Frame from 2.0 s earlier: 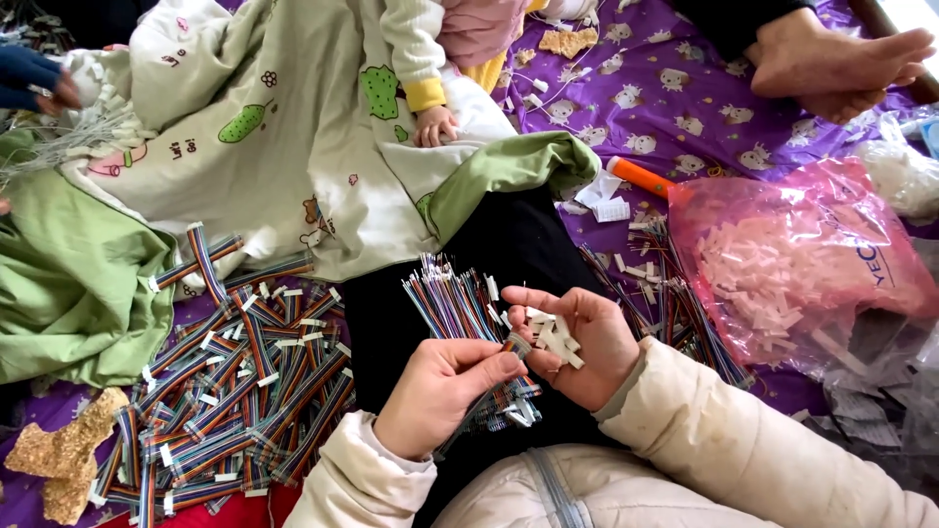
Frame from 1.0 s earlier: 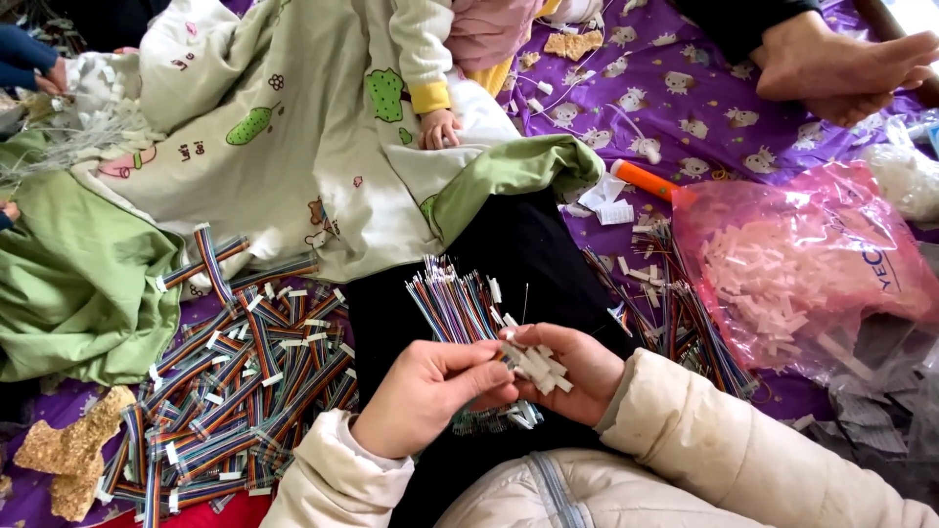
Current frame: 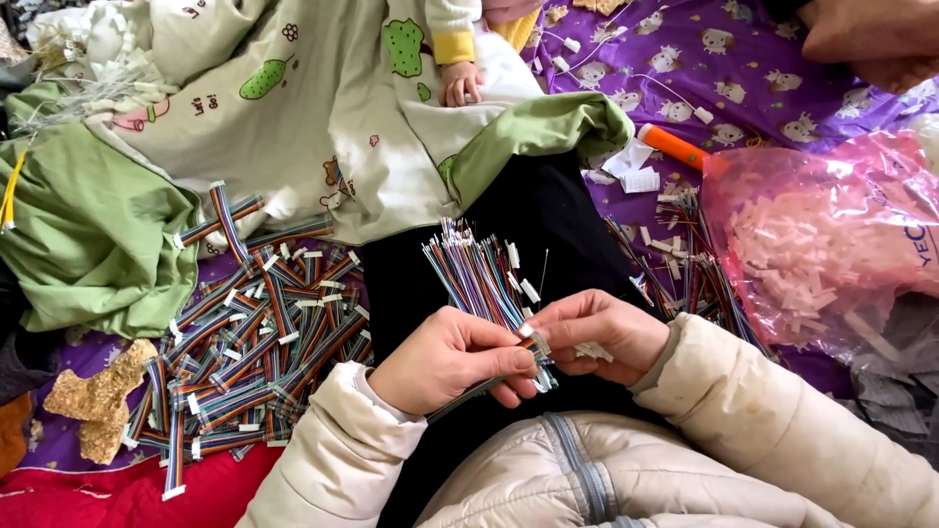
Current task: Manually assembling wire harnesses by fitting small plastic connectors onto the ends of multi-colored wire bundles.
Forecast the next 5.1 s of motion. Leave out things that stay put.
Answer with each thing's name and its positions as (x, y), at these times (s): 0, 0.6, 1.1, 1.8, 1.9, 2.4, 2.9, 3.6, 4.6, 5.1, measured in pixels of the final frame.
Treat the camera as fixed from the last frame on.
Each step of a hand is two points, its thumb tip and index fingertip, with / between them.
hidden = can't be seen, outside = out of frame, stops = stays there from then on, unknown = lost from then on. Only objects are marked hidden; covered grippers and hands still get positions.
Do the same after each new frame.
rainbow ribbon cable: (477, 384) (477, 383) (475, 380) (472, 380) (471, 380) (477, 383) (472, 380) (480, 369) (484, 338) (454, 341)
handful of white plastic connectors: (590, 351) (601, 348) (600, 346) (587, 338) (584, 339) (570, 329) (570, 326) (565, 329) (577, 321) (571, 319)
left hand: (530, 359)/(534, 367) (520, 364)/(521, 377) (520, 359)/(521, 374) (514, 362)/(514, 376) (514, 362)/(512, 375) (514, 362)/(515, 376) (508, 366)/(514, 378) (501, 359)/(508, 379) (509, 339)/(496, 339) (490, 342)/(490, 334)
right hand: (544, 337)/(528, 337) (553, 345)/(538, 330) (550, 344)/(535, 330) (545, 348)/(535, 335) (544, 350)/(534, 335) (538, 350)/(537, 339) (531, 347)/(530, 335) (530, 345)/(531, 334) (538, 319)/(536, 313) (539, 318)/(532, 320)

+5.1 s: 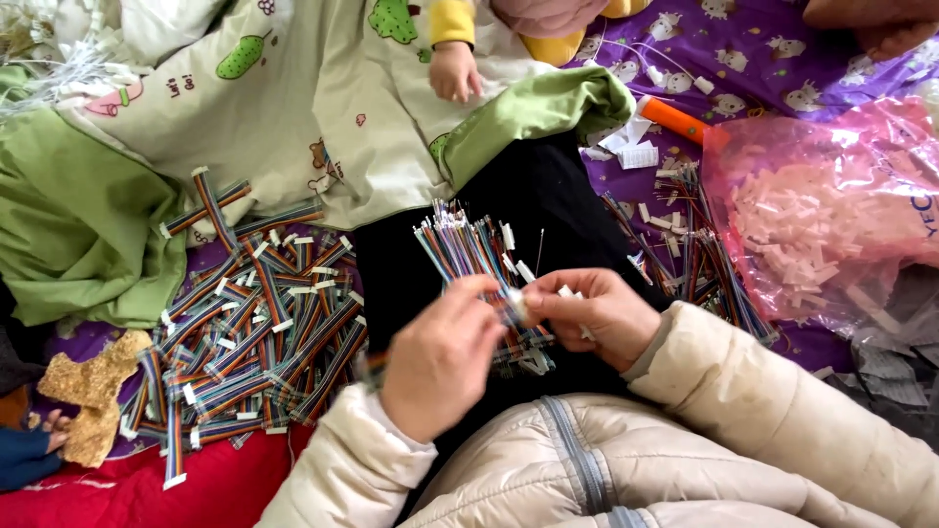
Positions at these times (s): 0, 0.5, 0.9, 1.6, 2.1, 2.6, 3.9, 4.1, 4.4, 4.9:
rainbow ribbon cable: (452, 326) (323, 327) stops
rainbow ribbon cable: hidden (504, 294) (541, 266) (540, 266) (500, 238) (472, 267) (496, 349) (495, 325) (463, 332) (479, 360)
handful of white plastic connectors: (572, 301) hidden hidden (602, 322) (582, 309) (571, 322) (578, 271) (579, 281) (559, 300) (566, 333)
left hand: (489, 325)/(489, 318) (511, 336)/(504, 318) (526, 306)/(522, 318) (507, 261)/(532, 272) (539, 325)/(556, 295) (486, 270)/(506, 265) (532, 305)/(531, 311) (521, 294)/(531, 304) (491, 307)/(499, 316) (509, 332)/(516, 338)
right hand: (539, 300)/(532, 302) (535, 357)/(544, 330) (585, 316)/(596, 349) (567, 337)/(570, 352) (542, 323)/(538, 332) (527, 335)/(526, 344) (516, 273)/(515, 285) (538, 245)/(525, 263) (549, 268)/(513, 262) (527, 311)/(508, 300)

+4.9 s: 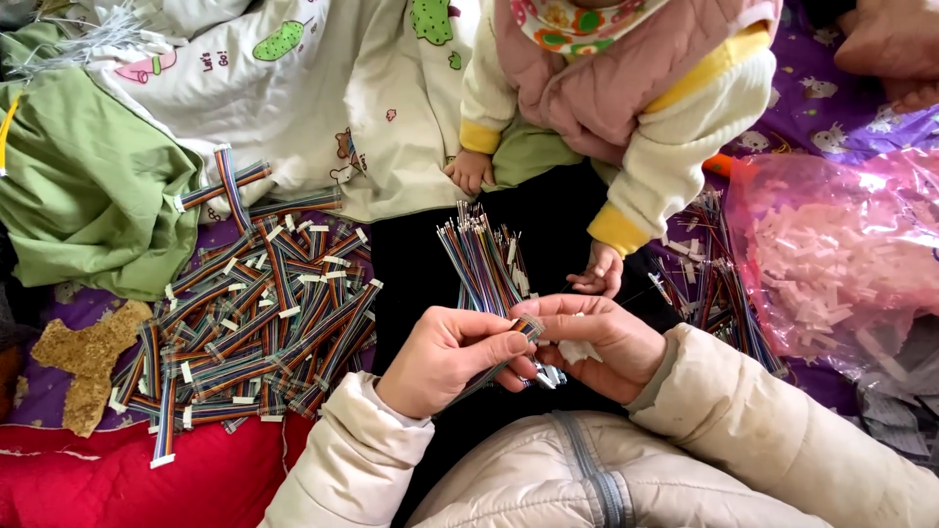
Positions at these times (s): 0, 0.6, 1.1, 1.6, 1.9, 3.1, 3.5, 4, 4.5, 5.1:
rainbow ribbon cable: (490, 367) (483, 377) (473, 381) (467, 381) (469, 378) (466, 374) (477, 375) (491, 364) (489, 350) (405, 308)
handful of white plastic connectors: (577, 348) (585, 358) (595, 356) (596, 354) (597, 354) (585, 335) (581, 328) (586, 330) (578, 324) hidden
left hand: (523, 342)/(529, 348) (523, 362)/(526, 369) (516, 366)/(515, 378) (514, 368)/(513, 381) (511, 365)/(513, 378) (507, 365)/(507, 377) (516, 361)/(516, 374) (511, 354)/(516, 376) (510, 350)/(516, 370) (440, 321)/(444, 315)
right hand: (540, 322)/(521, 309) (546, 344)/(531, 333) (553, 344)/(533, 330) (551, 348)/(532, 331) (553, 346)/(532, 329) (543, 352)/(528, 331) (544, 345)/(541, 332) (541, 341)/(541, 327) (544, 335)/(545, 326) (566, 311)/(564, 310)

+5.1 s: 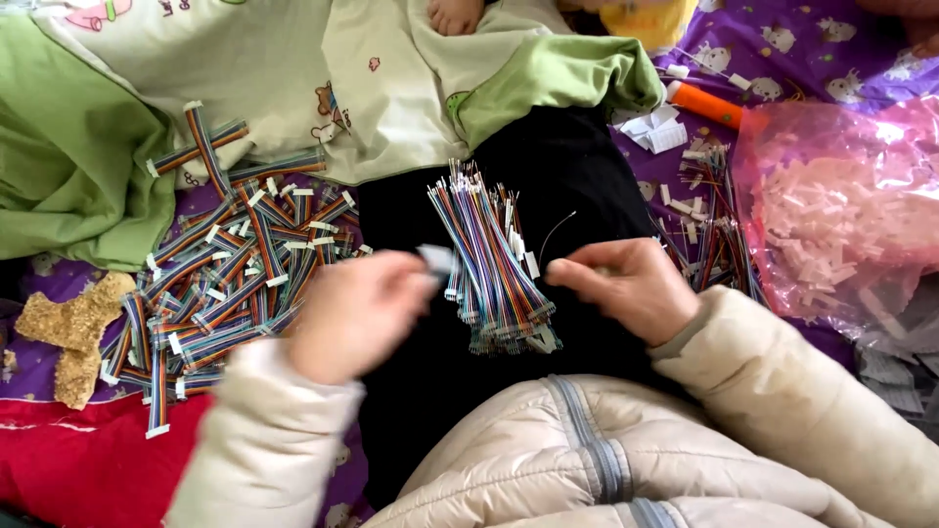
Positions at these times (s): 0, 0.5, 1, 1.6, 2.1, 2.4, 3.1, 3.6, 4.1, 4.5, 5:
rainbow ribbon cable: (384, 282) (288, 290) stops
rainbow ribbon cable: hidden (505, 276) (529, 242) (485, 260) (468, 266) (499, 340) (500, 348) (502, 355) (463, 313) (492, 338) (485, 337)
handful of white plastic connectors: hidden hidden hidden hidden hidden hidden hidden hidden (590, 296) (583, 319) (587, 329)
left hand: (426, 295)/(430, 288) (518, 344)/(497, 360) (538, 298)/(529, 308) (469, 214)/(491, 212) (450, 200)/(473, 201) (543, 298)/(550, 290) (551, 295)/(553, 311) (549, 304)/(555, 324) (499, 254)/(512, 271) (538, 313)/(542, 327) (529, 306)/(533, 321)
right hand: (558, 281)/(555, 280) (541, 326)/(548, 337) (559, 317)/(559, 353) (531, 345)/(526, 357) (536, 356)/(523, 362) (548, 247)/(541, 280) (551, 269)/(540, 271) (544, 272)/(532, 285) (587, 252)/(538, 247) (547, 284)/(520, 272) (542, 298)/(520, 276)

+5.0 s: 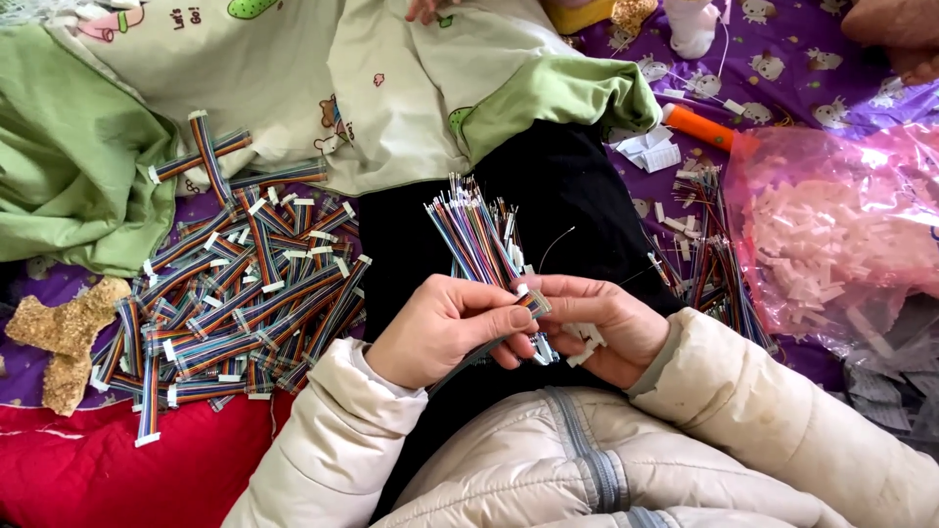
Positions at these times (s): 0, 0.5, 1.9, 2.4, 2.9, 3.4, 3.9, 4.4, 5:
rainbow ribbon cable: (484, 345) (475, 350) (463, 357) (467, 355) (478, 347) (482, 328) (484, 327) (482, 326) (285, 273)
handful of white plastic connectors: (584, 339) (588, 330) (578, 313) (569, 315) (570, 313) (579, 304) (573, 305) (571, 308) hidden
left hand: (528, 315)/(532, 330) (525, 342)/(527, 356) (505, 344)/(507, 357) (506, 347)/(508, 360) (499, 339)/(504, 361) (511, 339)/(505, 349) (515, 334)/(509, 347) (504, 320)/(496, 335) (414, 293)/(414, 292)
right hand: (540, 307)/(519, 285) (546, 325)/(530, 314) (543, 338)/(534, 313) (532, 335)/(530, 316) (527, 332)/(529, 313) (542, 322)/(542, 307) (535, 316)/(534, 302) (531, 320)/(533, 306) (531, 311)/(545, 308)

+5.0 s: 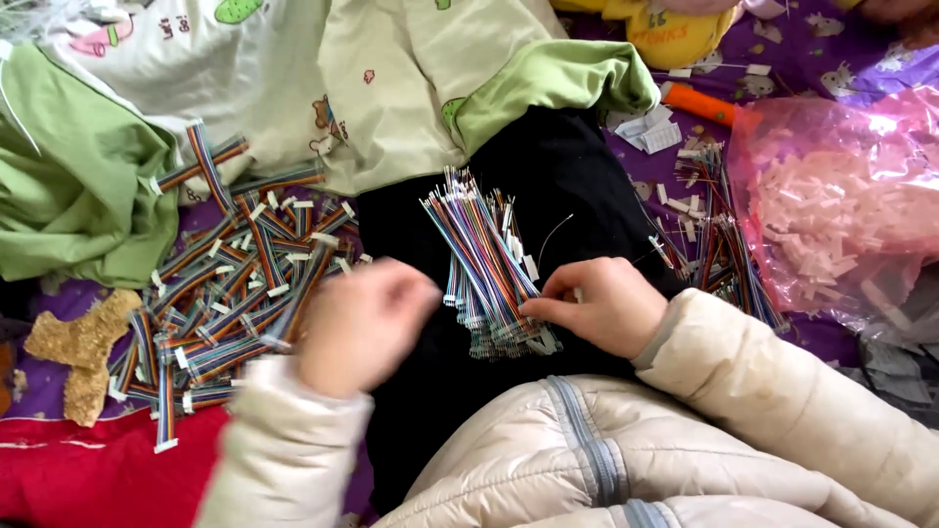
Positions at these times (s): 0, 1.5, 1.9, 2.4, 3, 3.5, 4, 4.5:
rainbow ribbon cable: hidden (513, 233) (490, 227) (476, 274) (496, 327) (505, 334) (474, 319) (479, 343)
handful of white plastic connectors: hidden hidden hidden hidden hidden hidden (584, 277) (580, 308)
left hand: (415, 293)/(415, 293) (538, 295)/(531, 281) (523, 266)/(537, 268) (434, 215)/(462, 214) (534, 287)/(540, 286) (540, 293)/(541, 297) (514, 270)/(527, 279) (522, 301)/(528, 308)
right hand: (533, 306)/(547, 303) (543, 317)/(549, 341) (531, 317)/(533, 335) (527, 349)/(508, 356) (545, 256)/(535, 274) (525, 258)/(520, 270) (575, 241)/(536, 233) (545, 275)/(518, 250)

